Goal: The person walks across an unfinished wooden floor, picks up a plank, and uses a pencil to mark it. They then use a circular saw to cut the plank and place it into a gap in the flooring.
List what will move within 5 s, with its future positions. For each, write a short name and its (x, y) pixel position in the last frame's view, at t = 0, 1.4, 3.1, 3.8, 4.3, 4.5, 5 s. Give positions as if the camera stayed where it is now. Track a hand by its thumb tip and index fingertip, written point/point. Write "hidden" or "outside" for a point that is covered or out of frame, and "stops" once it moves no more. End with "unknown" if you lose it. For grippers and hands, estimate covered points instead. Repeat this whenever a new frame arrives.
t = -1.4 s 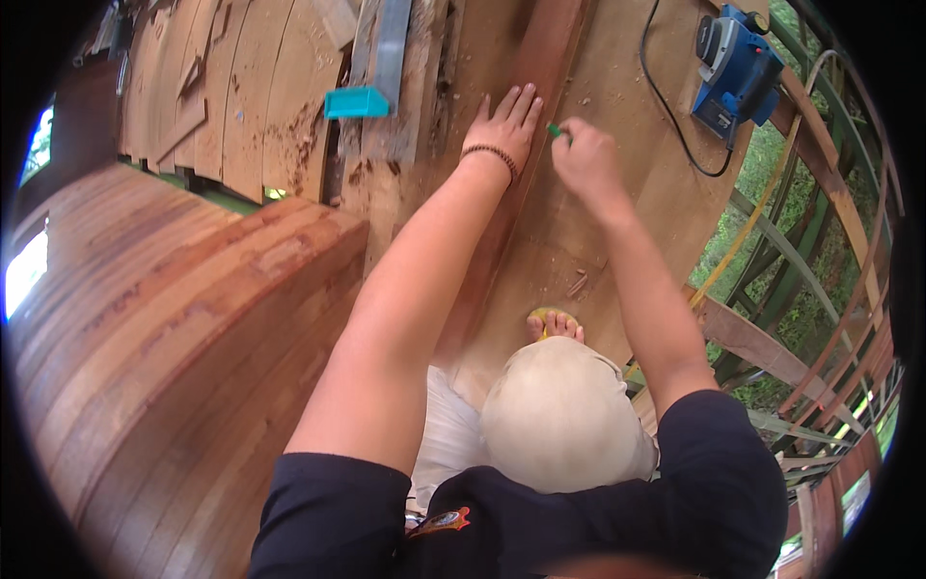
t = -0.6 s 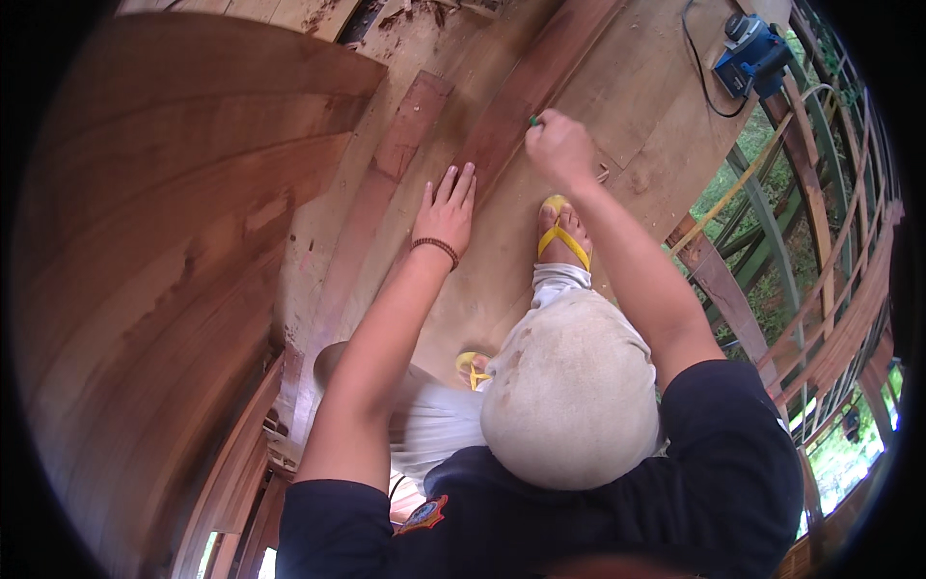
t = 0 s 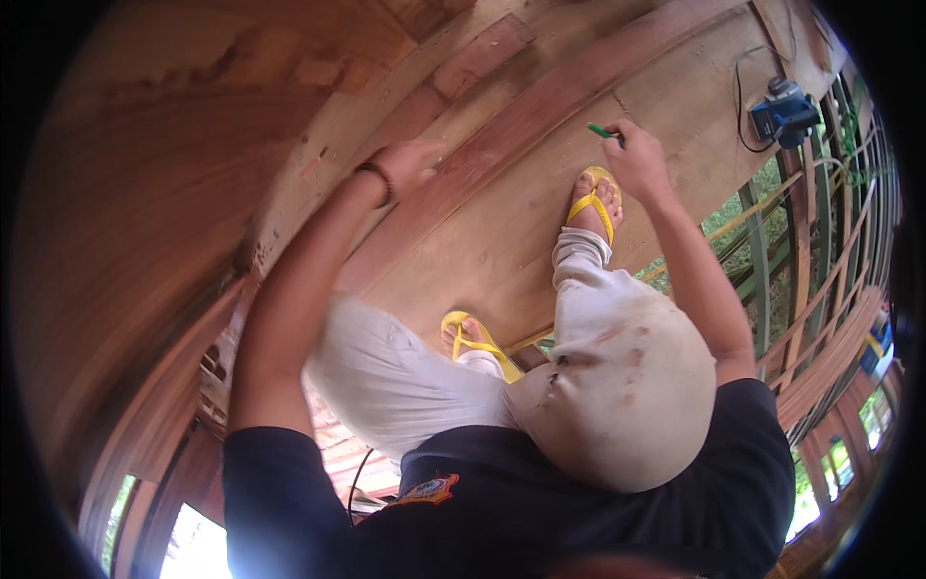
green pencil: (602, 132) (489, 183) (378, 276) (357, 288) (328, 315) (321, 324) (321, 323)
dark reddish plank: (470, 166) (416, 220) (381, 245) (350, 271) (336, 285) (335, 282) (345, 271)
left hand: (427, 176)/(438, 147) (386, 249)/(374, 235) (367, 261)/(345, 252) (335, 298)/(324, 300) (322, 299)/(320, 294) (319, 296)/(322, 290) (326, 288)/(328, 282)
right hand: (607, 138)/(603, 131) (509, 183)/(498, 177) (394, 273)/(378, 270) (364, 291)/(358, 284) (349, 311)/(342, 303) (333, 319)/(325, 310) (325, 323)/(315, 313)

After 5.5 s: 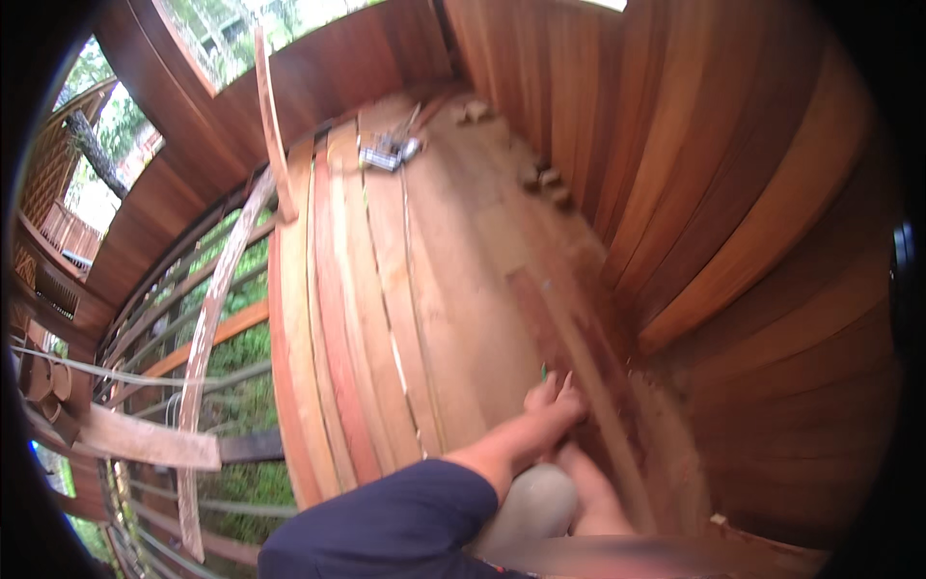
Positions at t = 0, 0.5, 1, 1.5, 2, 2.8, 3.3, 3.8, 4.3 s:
green pencil: (544, 372) (548, 484) (544, 578) outside outside outside outside outside outside
dark reddish plank: (596, 441) (593, 430) (640, 503) outside outside outside outside outside outside
light brown plank with dark stain: hidden hidden hidden hidden hidden outside outside outside (637, 557)
left hand: (573, 405)/(578, 393) (571, 409)/(565, 393) (564, 422)/(559, 378) (577, 473)/(595, 460) (596, 472)/(606, 472) (634, 498)/(663, 489) (633, 518)/(659, 512) (579, 471)/(602, 467) (583, 454)/(594, 454)
right hand: (542, 382)/(552, 370) (539, 444)/(541, 431) outside/(670, 565) outside outside outside outside outside outside

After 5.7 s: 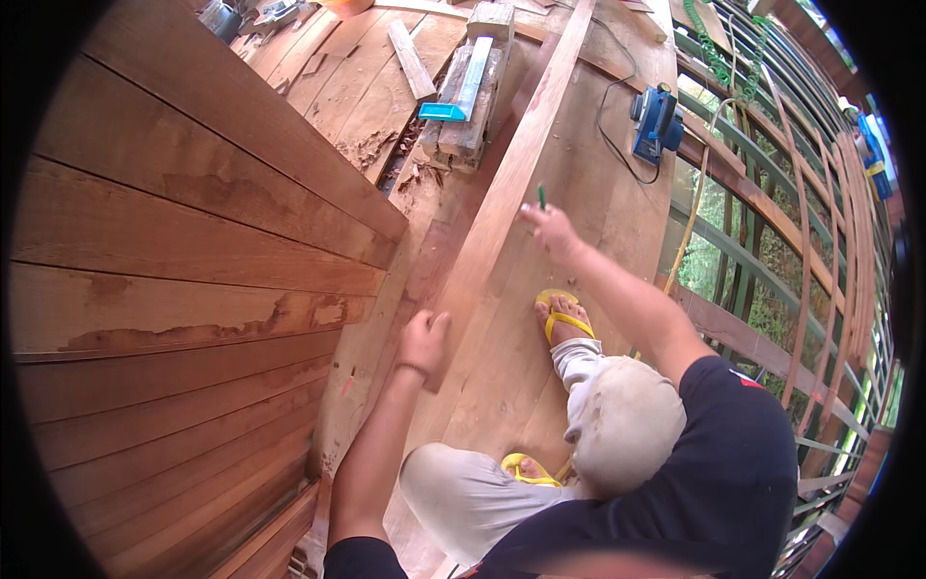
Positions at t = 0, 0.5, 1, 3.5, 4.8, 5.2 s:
green pencil: (543, 198) (628, 151) (679, 130) hidden hidden hidden
light brown plank with dark stain: (509, 188) (579, 168) (631, 151) (537, 208) (546, 202) (533, 201)
left hand: (449, 316)/(436, 320) (513, 308)/(536, 276) (572, 307)/(586, 235) (493, 355)/(483, 349) (484, 418)/(464, 395) (513, 316)/(470, 288)
right hand: (526, 208)/(526, 211) (600, 165)/(588, 168) (659, 144)/(602, 149) (863, 357)/(867, 324) (524, 257)/(522, 259) (487, 387)/(481, 391)

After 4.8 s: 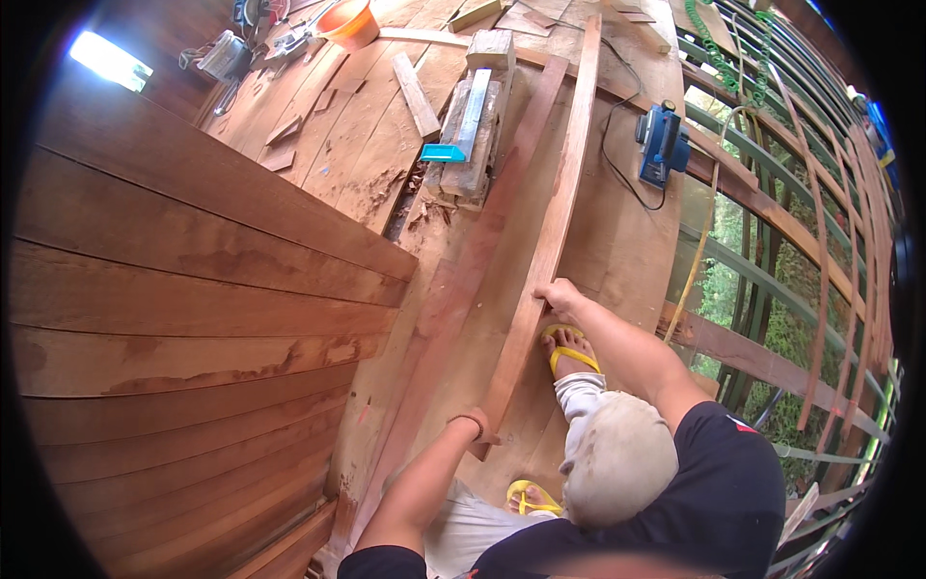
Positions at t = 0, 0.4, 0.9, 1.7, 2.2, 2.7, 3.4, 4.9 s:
light brown plank with dark stain: (556, 232) (542, 234) (532, 277) (499, 151) stops
weathered timber block: (472, 123) (472, 123) (472, 123) (473, 120) (461, 123) (412, 132) (410, 137) (383, 138)
try square with teal handle: (464, 133) (464, 133) (464, 133) (464, 133) (451, 146) (365, 151) (358, 125) (358, 125)
left hand: (493, 446)/(476, 423) (520, 350)/(480, 323) (452, 463)/(443, 458) (98, 300)/(49, 299) (106, 285)/(47, 285) (101, 300)/(30, 312) unknown
right hand: (531, 290)/(531, 292) (495, 417)/(491, 420) (544, 271)/(553, 277) (467, 164)/(481, 173) (444, 164)/(457, 182) (336, 173)/(349, 185) (482, 62)/(491, 65) (524, 217)/(540, 193)

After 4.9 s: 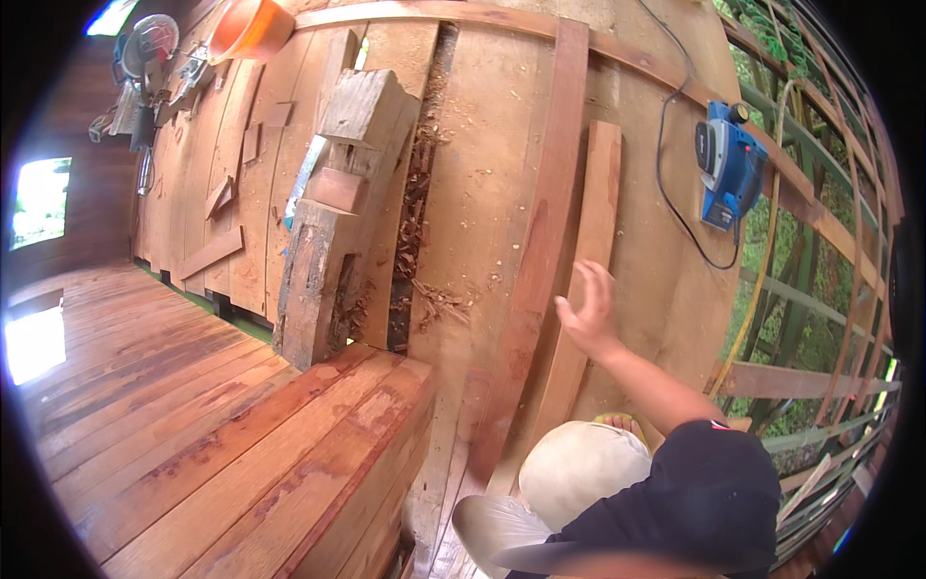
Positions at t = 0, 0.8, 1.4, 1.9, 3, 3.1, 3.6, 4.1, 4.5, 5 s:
blue electric planer: (729, 165) (729, 165) (726, 167) (739, 207) (731, 198) stops
long narrow plank: (543, 26) (543, 26) (543, 26) (543, 26) (516, 18) (516, 8) (537, 1) outside outside (288, 134)
right hand: (562, 299)/(581, 264) (661, 311)/(663, 283) (723, 177)/(730, 168) (756, 205)/(763, 184) (672, 82)/(673, 59) (683, 82)/(688, 60) (634, 51)/(640, 31) outside outside (385, 90)/(367, 38)

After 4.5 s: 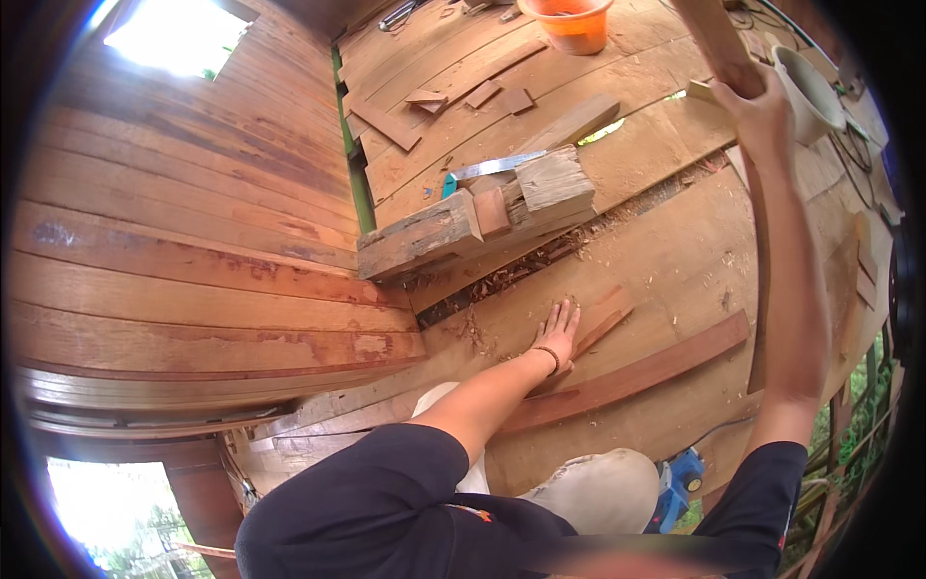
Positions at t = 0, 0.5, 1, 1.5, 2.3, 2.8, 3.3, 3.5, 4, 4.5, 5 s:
dark reddish plank: (622, 384) (622, 384) (622, 384) (622, 384) (622, 384) (622, 384) (622, 384) (622, 384) (622, 384) (622, 384) (624, 353)
long narrow plank: (731, 65) (496, 148) (508, 252) (507, 279) (405, 195) stops
wooden jig board with two blocks: (862, 268) (862, 268) (862, 268) (862, 268) (862, 268) (862, 268) (854, 296) (835, 326) (767, 360) (767, 340) (766, 333)
left hand: (570, 366)/(576, 309) (509, 213)/(546, 191) (546, 280)/(550, 266) (545, 349)/(563, 355) (671, 300)/(669, 258) (663, 333)/(682, 267) (662, 336)/(678, 272) (663, 335)/(680, 270) (665, 332)/(685, 264) (656, 367)/(653, 317) (631, 379)/(633, 343)
right hand: (718, 81)/(744, 64) (540, 251)/(571, 201) (613, 423)/(634, 374) (581, 417)/(584, 413) (788, 375)/(793, 375) (806, 341)/(812, 338) (828, 348)/(844, 350) (804, 410)/(823, 399) (776, 449)/(796, 420) (770, 402)/(797, 383) (768, 399)/(793, 378)

